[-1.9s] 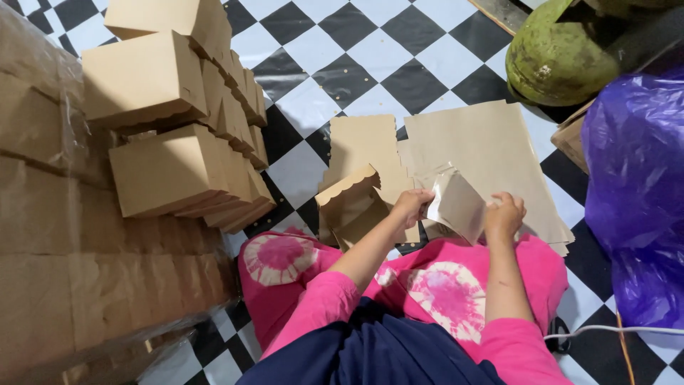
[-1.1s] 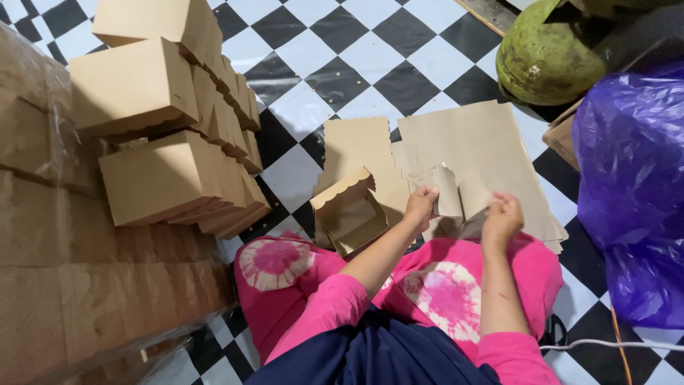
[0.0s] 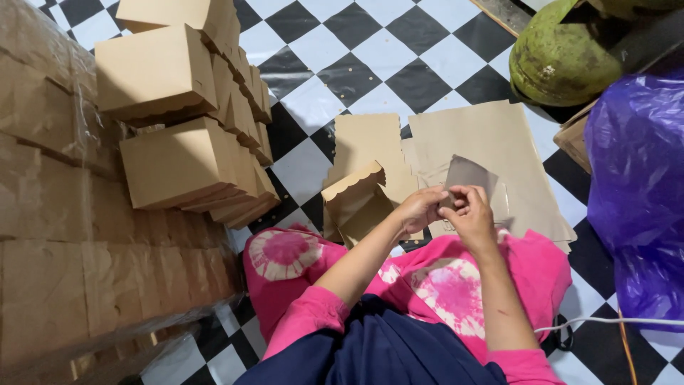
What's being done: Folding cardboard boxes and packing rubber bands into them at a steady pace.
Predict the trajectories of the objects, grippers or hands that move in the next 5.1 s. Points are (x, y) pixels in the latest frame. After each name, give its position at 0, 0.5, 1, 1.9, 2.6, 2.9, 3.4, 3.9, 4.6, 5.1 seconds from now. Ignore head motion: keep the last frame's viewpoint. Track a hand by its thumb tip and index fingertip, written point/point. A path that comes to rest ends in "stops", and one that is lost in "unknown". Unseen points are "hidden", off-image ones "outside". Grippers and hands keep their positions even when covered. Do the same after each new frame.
small brown paper liner: (470, 180) (470, 182) (471, 183) (446, 197) (432, 197) (430, 197) (434, 204) (403, 200) (422, 188) (396, 221)
small brown paper liner: hidden hidden hidden hidden hidden hidden (470, 188) (505, 188) stops
left hand: (448, 193)/(456, 188) (446, 201)/(453, 190) (448, 209)/(447, 199) (432, 201)/(434, 202) (428, 196)/(429, 199) (428, 200)/(429, 201) (420, 209)/(421, 208) (389, 211)/(393, 207) (368, 235)/(369, 229) (369, 251)/(362, 221)
right hand: (441, 211)/(455, 190) (462, 192)/(463, 187) (451, 194)/(454, 196) (440, 205)/(447, 188) (436, 217)/(441, 190) (431, 217)/(436, 191) (477, 191)/(476, 199) (445, 202)/(438, 201) (442, 191)/(450, 188) (410, 211)/(415, 201)

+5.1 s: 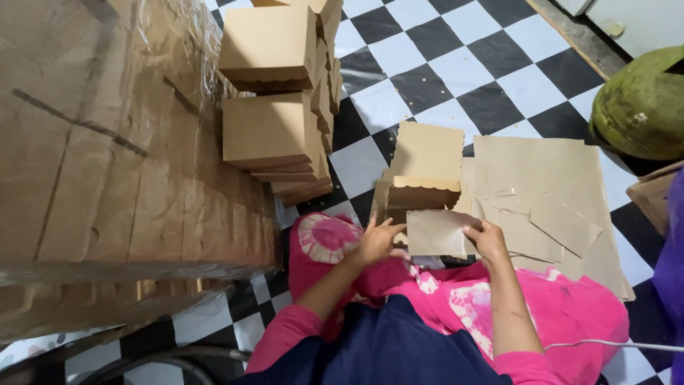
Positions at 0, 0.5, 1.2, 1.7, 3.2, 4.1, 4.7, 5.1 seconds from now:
small brown cardboard box with scalloped lid: (419, 200) (426, 207) (421, 213) (420, 213) (420, 231) (421, 218) stops
small brown paper liner: (439, 233) (431, 220) (413, 225) (418, 222) hidden hidden hidden hidden
left hand: (407, 256)/(406, 226) (398, 214)/(395, 209) (389, 213)/(386, 213) (391, 219)/(387, 207) (381, 214)/(398, 201) (398, 214)/(383, 197) (394, 217)/(385, 206) (395, 216)/(387, 213)
right hand: (457, 227)/(463, 218) (457, 219)/(467, 219) (434, 223)/(435, 225) (403, 226)/(394, 225) (441, 236)/(455, 226) (444, 228)/(452, 228) (445, 221)/(452, 220) (445, 222)/(452, 220)

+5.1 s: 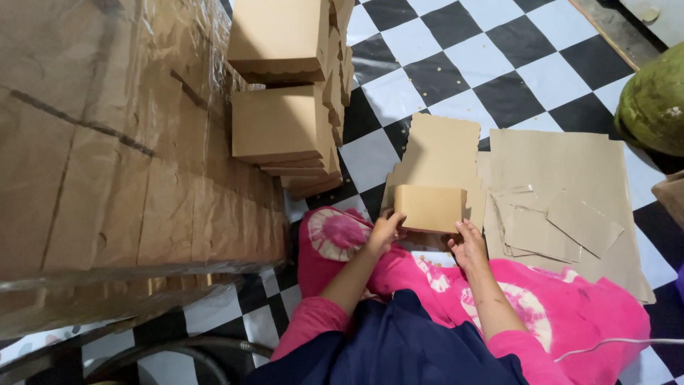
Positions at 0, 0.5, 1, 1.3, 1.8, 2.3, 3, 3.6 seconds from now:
small brown cardboard box with scalloped lid: (430, 210) (430, 210) (419, 193) (415, 181) (408, 171) (366, 121) stops
flat die-cut cardboard box blank: (440, 167) (440, 167) (440, 167) (440, 167) (440, 167) (441, 181) (448, 188) (452, 188)
left hand: (406, 213)/(397, 209) (402, 216)/(399, 199) (389, 194)/(386, 181) (373, 193)/(360, 190) (400, 185)/(400, 200) (388, 180)/(372, 176) (397, 207)/(389, 198) (400, 215)/(400, 213)
right hand: (457, 220)/(465, 217) (457, 220)/(461, 205) (445, 211)/(454, 191) (439, 194)/(444, 182) (424, 225)/(433, 215) (471, 241)/(479, 233) (478, 243)/(483, 235) (486, 233)/(491, 225)

